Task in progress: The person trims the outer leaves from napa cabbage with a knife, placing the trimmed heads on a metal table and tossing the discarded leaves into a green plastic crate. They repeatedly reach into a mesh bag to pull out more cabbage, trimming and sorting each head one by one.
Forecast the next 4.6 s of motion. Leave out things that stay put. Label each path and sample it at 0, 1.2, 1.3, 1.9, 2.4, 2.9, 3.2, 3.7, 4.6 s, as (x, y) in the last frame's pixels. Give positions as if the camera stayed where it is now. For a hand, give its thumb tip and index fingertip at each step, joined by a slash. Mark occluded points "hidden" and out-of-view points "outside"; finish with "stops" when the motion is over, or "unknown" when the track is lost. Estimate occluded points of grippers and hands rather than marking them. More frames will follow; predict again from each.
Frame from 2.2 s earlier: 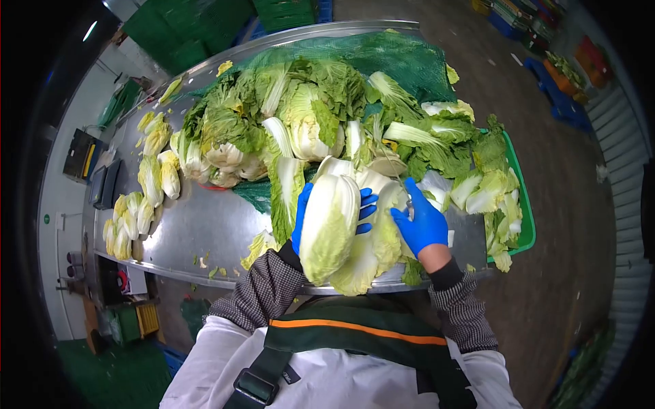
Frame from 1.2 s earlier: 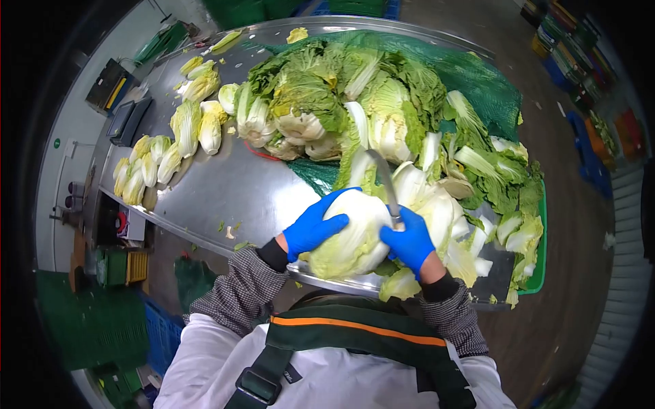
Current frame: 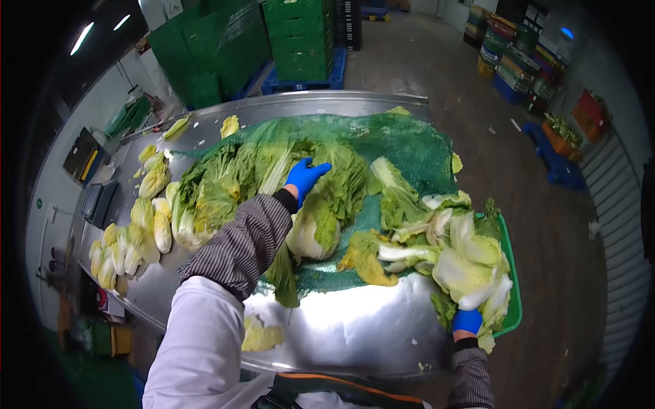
curved knife: hidden (440, 286) (425, 298) (414, 301) (406, 303) (425, 316) (430, 316) (430, 320) (430, 323)
leafy napa cabbage: (343, 176) (373, 295) (378, 299) (375, 297) (375, 307) (384, 337) stops
bunch of loose cabbage leaves: (471, 268) (487, 283) stops
left hand: (330, 165)/(312, 161) (356, 316)/(370, 262) (357, 324)/(375, 279) (353, 322)/(362, 280) (351, 331)/(356, 297) (333, 272)/(323, 251) (397, 331)/(388, 307) (407, 335)/(396, 308) (406, 330)/(398, 305)
right hand: (462, 305)/(460, 305) (431, 303)/(430, 293) (418, 314)/(416, 304) (408, 318)/(410, 317) (407, 318)/(405, 319) (427, 334)/(430, 329) (417, 335)/(426, 328) (412, 341)/(418, 331) (414, 339)/(417, 329)

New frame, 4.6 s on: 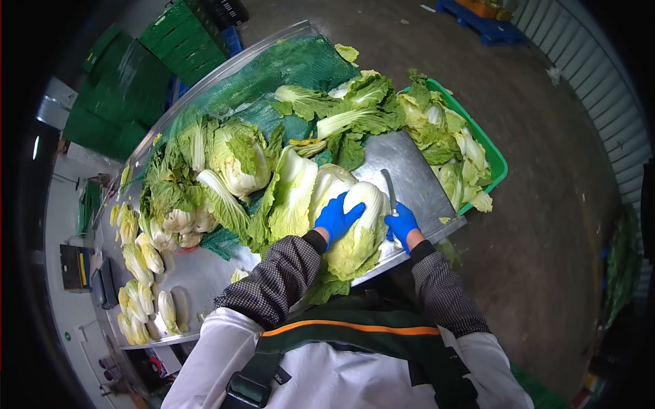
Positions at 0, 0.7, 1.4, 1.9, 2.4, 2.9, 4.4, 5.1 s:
curved knife: (391, 194) (355, 187) (309, 179) (289, 182) (289, 180) (293, 177) (296, 175) (276, 181)
leafy napa cabbage: (358, 227) (300, 223) (255, 236) (285, 232) (280, 238) (275, 245) (277, 246) (265, 223)
left hand: (363, 209)/(348, 192) (285, 200)/(308, 195) (221, 206)/(261, 184) (268, 217)/(268, 189) (237, 199)/(274, 187) (257, 205)/(273, 194) (250, 207)/(283, 206) (212, 212)/(246, 197)
right hand: (383, 217)/(383, 206) (377, 204)/(381, 182) (310, 211)/(321, 189) (297, 226)/(296, 186) (291, 219)/(299, 194) (301, 212)/(306, 192) (308, 208)/(310, 192) (272, 208)/(277, 200)

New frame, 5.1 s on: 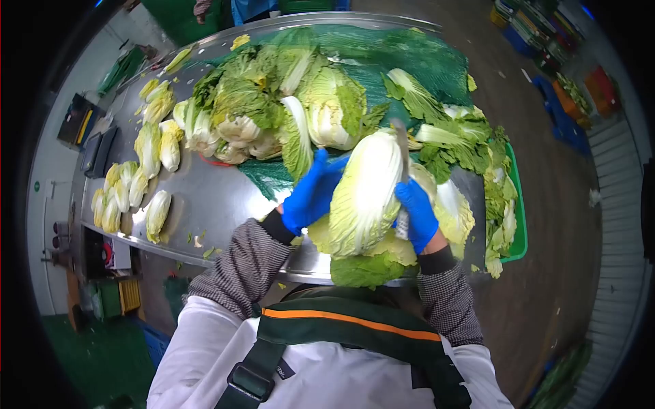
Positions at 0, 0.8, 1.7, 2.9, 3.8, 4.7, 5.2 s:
curved knife: (403, 164) (335, 163) (252, 160) hidden (426, 156) (346, 201) (320, 186)
leafy napa cabbage: (366, 194) (335, 208) (276, 202) (117, 186) stops
large napa cabbage: (334, 107) (334, 107) (334, 107) (334, 107) (349, 128) (289, 217) (291, 212)
bunch of loose cabbage leaves: (430, 204) (430, 204) (430, 204) (500, 176) (501, 194) stops
left hand: (323, 151)/(359, 156) (299, 177)/(314, 166) (213, 170)/(241, 166) (351, 70)/(344, 61) (376, 106)/(345, 97) (287, 245)/(266, 189) (286, 243)/(267, 188)
right hand: (391, 187)/(386, 179) (334, 201)/(344, 181) (247, 189)/(258, 181) (472, 204)/(476, 180) (418, 179)/(420, 167) (350, 215)/(347, 205) (338, 198)/(335, 192)

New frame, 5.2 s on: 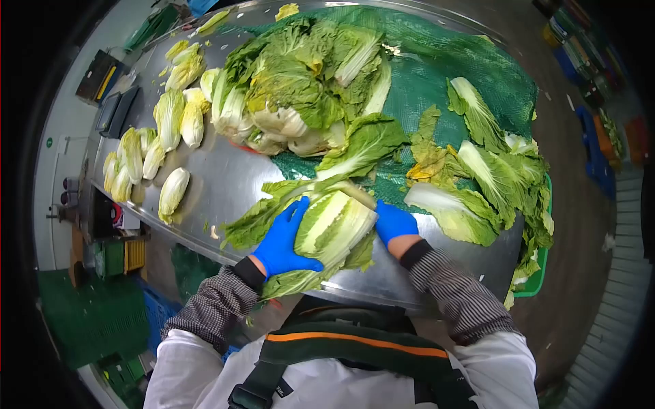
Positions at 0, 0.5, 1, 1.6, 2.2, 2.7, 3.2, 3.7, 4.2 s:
curved knife: (363, 198) (412, 192) (428, 233) (529, 225) (407, 227) (443, 220) (469, 237) (458, 194) (504, 223)
large napa cabbage: (330, 227) (346, 238) (351, 243) (360, 235) (354, 229) (350, 223) (377, 212) (404, 232) (385, 224)
long green cabbage leaf: hidden hidden hidden (433, 275) (495, 286) (495, 286) hidden hidden hidden
left hand: (321, 268)/(307, 200) (357, 271)/(349, 227) (326, 212)/(320, 209) (361, 229)/(360, 191) (306, 211)/(290, 159) (366, 213)/(367, 186) (351, 197)/(376, 180) (391, 204)/(410, 189) (361, 183)/(407, 179)
right hand: (381, 216)/(378, 208) (415, 216)/(418, 217) (407, 260)/(419, 258) (495, 244)/(499, 242) (395, 258)/(406, 245) (422, 251)/(450, 225) (442, 270)/(474, 229) (440, 245)/(463, 210) (481, 255)/(497, 235)

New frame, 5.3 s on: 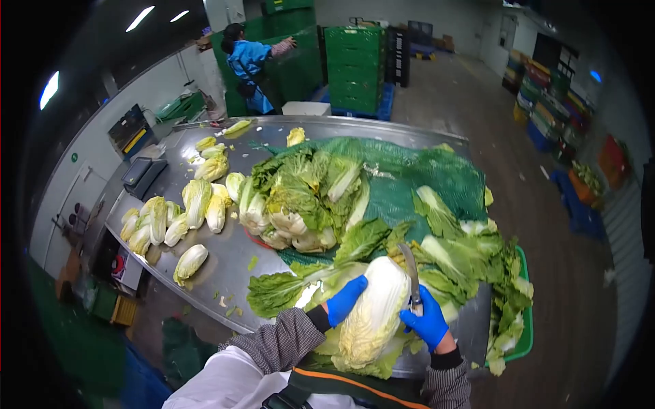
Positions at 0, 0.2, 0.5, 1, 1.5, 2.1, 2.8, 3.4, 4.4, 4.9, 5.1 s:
curved knife: (412, 276) (429, 274) (429, 271) (429, 267) (426, 258) (423, 263) (418, 269) (436, 268) (262, 291) (305, 314) (339, 307)
large napa cabbage: (372, 312) (375, 307) (372, 287) (387, 296) (366, 284) (371, 297) (379, 303) (376, 289) (175, 206) stops
bunch of loose cabbage leaves: (343, 307) (343, 307) (343, 307) (343, 307) (343, 307) (343, 307) (343, 307) (343, 307) (343, 307) (379, 306) (409, 310)
left hand: (366, 280)/(380, 280) (363, 273)/(377, 273) (360, 264)/(365, 255) (389, 286)/(377, 255) (371, 257)/(395, 252) (359, 278)/(377, 274) (381, 290)/(384, 266) (370, 256)/(384, 259) (168, 210)/(178, 214) (286, 285)/(278, 279) (363, 320)/(358, 314)
right hand: (400, 314)/(407, 287) (412, 312)/(417, 289) (426, 307)/(447, 283) (409, 304)/(421, 286) (411, 295)/(431, 267) (413, 298)/(434, 275) (405, 303)/(417, 273) (422, 297)/(438, 275) (267, 319)/(274, 285) (309, 324)/(324, 315) (358, 335)/(366, 327)

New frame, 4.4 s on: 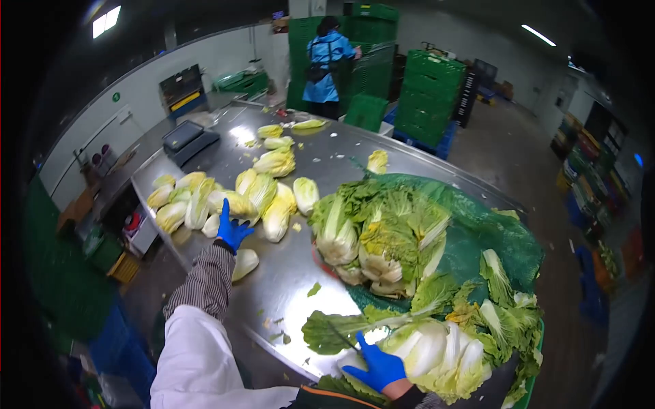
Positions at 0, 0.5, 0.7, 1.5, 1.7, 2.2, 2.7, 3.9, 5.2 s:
curved knife: (345, 339) (368, 359) (405, 357) (502, 337) (520, 330) (483, 316) (481, 325) hidden (481, 360)
slender green napa cabbage: (432, 227) (432, 227) (432, 227) (432, 227) (432, 229) (429, 222) (446, 235) (446, 349) (441, 370)
bunch of loose cabbage leaves: (430, 356) (439, 361) (459, 366) (528, 383) (536, 363) stops
left hand: (226, 204)/(234, 209) (351, 324)/(338, 313) (422, 372)/(414, 364) (486, 272)/(477, 262) (436, 217)/(430, 211) (446, 198)/(426, 187) (458, 239)/(442, 220) (439, 361)/(454, 336) (470, 366)/(460, 352)
right hand: (347, 370)/(361, 335) (371, 370)/(386, 362) (415, 386)/(422, 378) (540, 358)/(536, 358) (509, 341)/(505, 341) (480, 328)/(477, 328) (476, 338)/(474, 338) (475, 362)/(476, 360) (470, 369)/(472, 365)

